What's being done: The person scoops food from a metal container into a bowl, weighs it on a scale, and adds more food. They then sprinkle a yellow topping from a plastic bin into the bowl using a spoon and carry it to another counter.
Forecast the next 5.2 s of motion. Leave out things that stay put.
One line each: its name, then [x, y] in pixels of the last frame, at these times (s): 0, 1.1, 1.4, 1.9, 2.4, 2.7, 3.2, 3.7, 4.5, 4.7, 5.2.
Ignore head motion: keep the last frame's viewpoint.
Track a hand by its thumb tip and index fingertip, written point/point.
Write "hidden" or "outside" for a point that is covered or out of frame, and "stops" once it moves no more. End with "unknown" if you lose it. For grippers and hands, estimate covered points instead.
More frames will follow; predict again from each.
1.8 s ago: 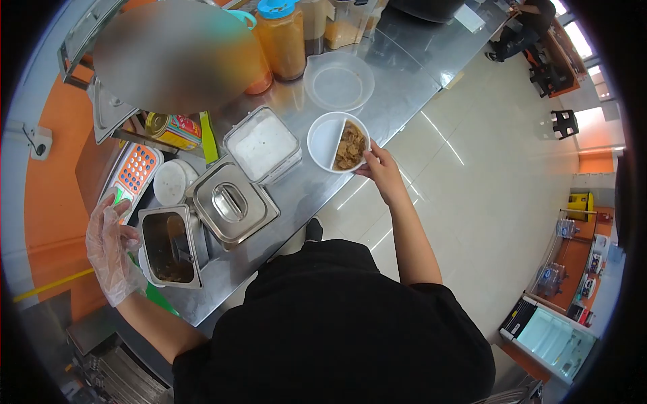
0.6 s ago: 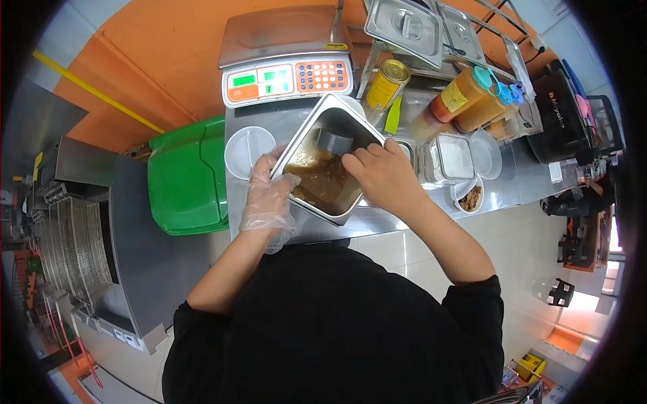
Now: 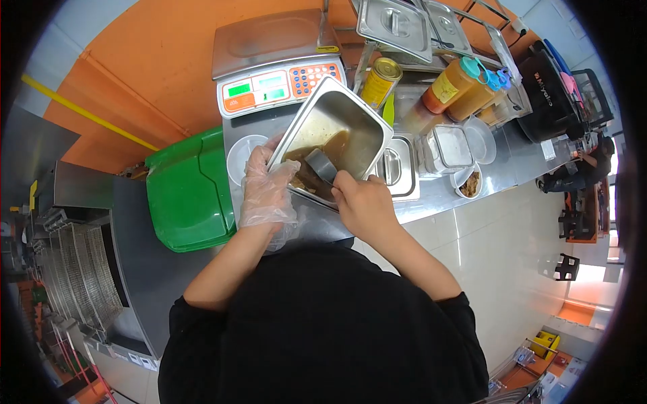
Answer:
white divided bowl: [249, 159] [249, 159] [249, 159] [249, 159] [249, 159] [249, 159] [249, 159] [249, 159] [242, 53] [252, 47] [252, 46]
open steel food pan: [330, 144] [337, 146] [324, 135] [313, 129] [308, 122] [320, 136] [325, 146] [332, 184] stops
metal measuring scoop: [320, 165] [306, 151] [293, 151] [284, 152] [281, 152] [293, 152] [307, 146] [347, 159] [345, 166] [357, 161] [352, 158]
left hand: [294, 162]/[285, 145] [282, 172]/[282, 164] [266, 166]/[265, 171] [254, 169]/[252, 163] [247, 162]/[246, 156] [268, 164]/[266, 160] [273, 171]/[273, 169] [290, 192]/[290, 190] [213, 64]/[218, 61] [230, 52]/[227, 56] [187, 128]/[182, 130]
right hand: [339, 193]/[342, 189] [314, 183]/[321, 179] [321, 193]/[318, 184] [324, 185]/[326, 180] [322, 190]/[322, 185] [327, 174]/[330, 175] [357, 158]/[352, 163] [393, 178]/[388, 181] [389, 183]/[384, 187] [401, 182]/[396, 184] [398, 176]/[393, 178]

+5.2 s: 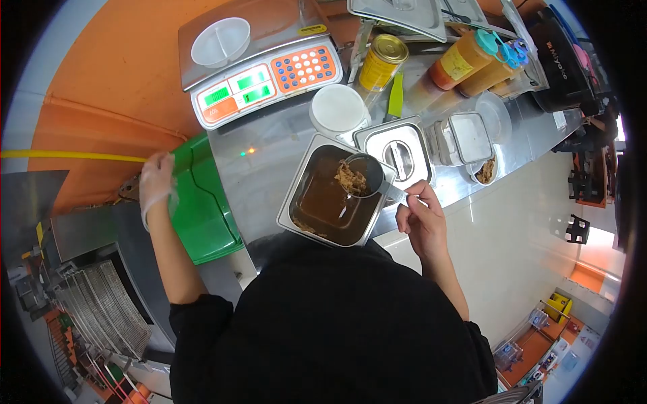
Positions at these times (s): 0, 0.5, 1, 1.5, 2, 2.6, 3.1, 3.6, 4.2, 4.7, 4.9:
open steel food pan: [336, 192] [336, 192] [336, 192] [336, 192] [336, 192] [328, 182] [320, 167] [318, 166] [294, 183] [266, 181] [266, 181]
metal measuring scoop: [360, 176] [358, 137] [258, 18] [271, 9] [343, 124] [342, 149] [314, 173] [303, 181] [295, 196] [268, 193] [268, 193]
left hand: [167, 156]/[163, 156] [175, 196]/[175, 193] [163, 212]/[164, 208] [157, 217]/[158, 213] [276, 205]/[275, 186] [282, 203]/[294, 167] [277, 190]/[274, 151] [280, 182]/[271, 142] [278, 198]/[274, 181] [217, 177]/[208, 171] [212, 171]/[198, 158]
right hand: [414, 193]/[408, 194] [410, 148]/[403, 149] [236, 26]/[241, 22] [256, 7]/[258, 10] [372, 142]/[370, 140] [394, 212]/[387, 202] [354, 227]/[354, 222] [358, 217]/[357, 212] [360, 244]/[360, 224] unknown

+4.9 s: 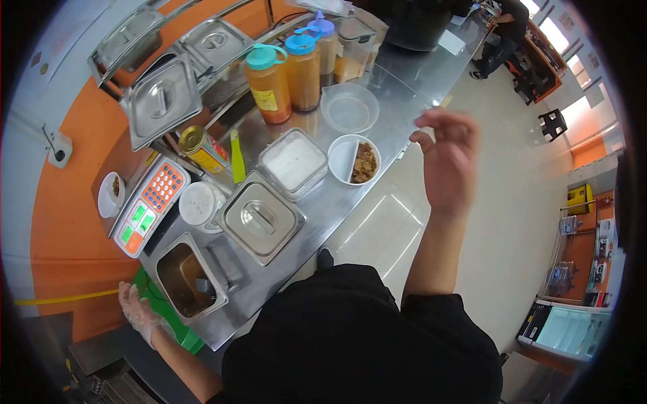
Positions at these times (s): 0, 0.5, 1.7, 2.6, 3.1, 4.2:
white divided bowl: [354, 160] [354, 160] [247, 242] [212, 277] [211, 277] [250, 278]
white divided bowl: [111, 194] [111, 194] [111, 194] [111, 194] [118, 195] [190, 204]
left hand: [132, 289]/[124, 283] [132, 264]/[120, 257] [169, 297]/[164, 283] [95, 213]/[94, 211] [102, 219]/[102, 212] [165, 200]/[160, 201]
right hand: [454, 149]/[452, 106] [377, 162]/[375, 150] [292, 204]/[281, 190] [231, 256]/[224, 246] [234, 257]/[225, 245] [270, 253]/[255, 246]

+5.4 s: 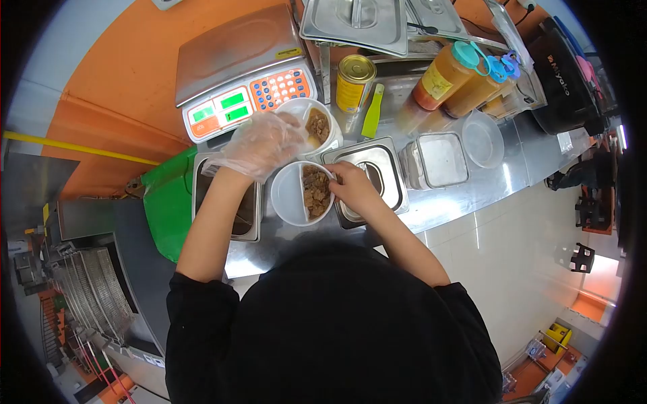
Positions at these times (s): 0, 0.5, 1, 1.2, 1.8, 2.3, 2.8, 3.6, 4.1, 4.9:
white divided bowl: [303, 193] [309, 201] [351, 207] [373, 214] [433, 236] [475, 207] [471, 183] stops
white divided bowl: [305, 126] [303, 127] [316, 127] [316, 126] [228, 61] [212, 57] stops
clear lid with black clips: hidden hidden hidden hidden hidden [525, 85] [525, 85] [523, 84] [516, 78] [523, 157]
left hand: [296, 150]/[298, 146] [273, 111]/[264, 107] [289, 109]/[288, 111] [284, 111]/[289, 106] [199, 66]/[199, 65] [153, 91]/[155, 85] [128, 196]/[130, 196] [136, 257]/[135, 250] [209, 294]/[198, 286] [531, 154]/[526, 127]
right hand: [333, 182]/[325, 167] [339, 190]/[329, 174] [387, 199]/[380, 180] [409, 212]/[405, 191] [461, 243]/[461, 226] [487, 225]/[489, 213] [502, 196]/[502, 186] [531, 108]/[535, 94] [529, 103]/[530, 96] [546, 153]/[545, 151]

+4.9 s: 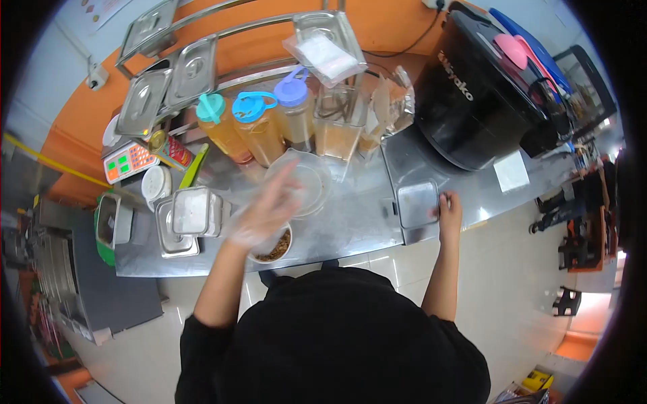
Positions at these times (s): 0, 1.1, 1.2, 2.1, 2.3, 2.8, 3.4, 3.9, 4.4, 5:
lime green measuring spoon: [193, 168] [185, 146] [168, 144] [456, 232] [469, 226] [371, 170] [365, 169] [396, 185] [404, 247] [295, 261]
clear plastic bin of yellow topping: [339, 126] [339, 126] [339, 126] [339, 126] [337, 124] [351, 160] [358, 165] [376, 181] [362, 237] [227, 274]
left hand: [298, 203]/[294, 167] [177, 158]/[174, 155] [167, 154]/[164, 150] [353, 169]/[356, 139] [339, 147]/[338, 131] [341, 196]/[350, 188] [355, 184]/[332, 136] [366, 204]/[368, 153] [331, 280]/[323, 215] [216, 317]/[173, 270]
right hand: [442, 196]/[441, 194] [410, 214]/[409, 202] [395, 213]/[391, 204] [487, 282]/[491, 253] [508, 266]/[508, 238] [379, 194]/[385, 171] [371, 187]/[371, 166] [408, 185]/[410, 175] [452, 254]/[446, 243] [339, 267]/[332, 258]

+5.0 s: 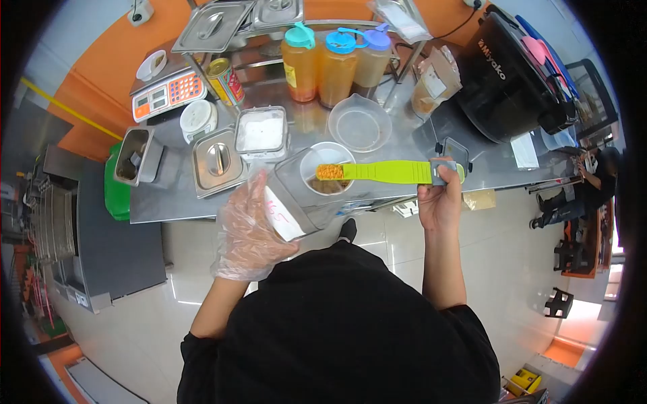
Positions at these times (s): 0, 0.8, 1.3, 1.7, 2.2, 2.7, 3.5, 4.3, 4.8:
lime green measuring spoon: [390, 172] [370, 176] [380, 179] [385, 180] [388, 181] [390, 181] [370, 203] [423, 120] [444, 110]
clear plastic bin of yellow topping: [301, 195] [220, 188] [221, 192] [229, 190] [236, 187] [239, 185] [234, 186] [363, 178] [429, 165]
left hand: [292, 238]/[261, 170] [232, 225]/[177, 180] [233, 228]/[179, 185] [244, 223]/[187, 179] [250, 221]/[197, 173] [251, 218]/[199, 169] [249, 218]/[195, 172] [374, 217]/[339, 129] [437, 188]/[421, 124]
right hand: [443, 166]/[435, 160] [398, 176]/[397, 169] [405, 181]/[405, 174] [407, 184]/[408, 177] [406, 188]/[408, 179] [399, 200]/[404, 188] [380, 240]/[373, 232] [411, 153]/[410, 136] [466, 164]/[478, 159]

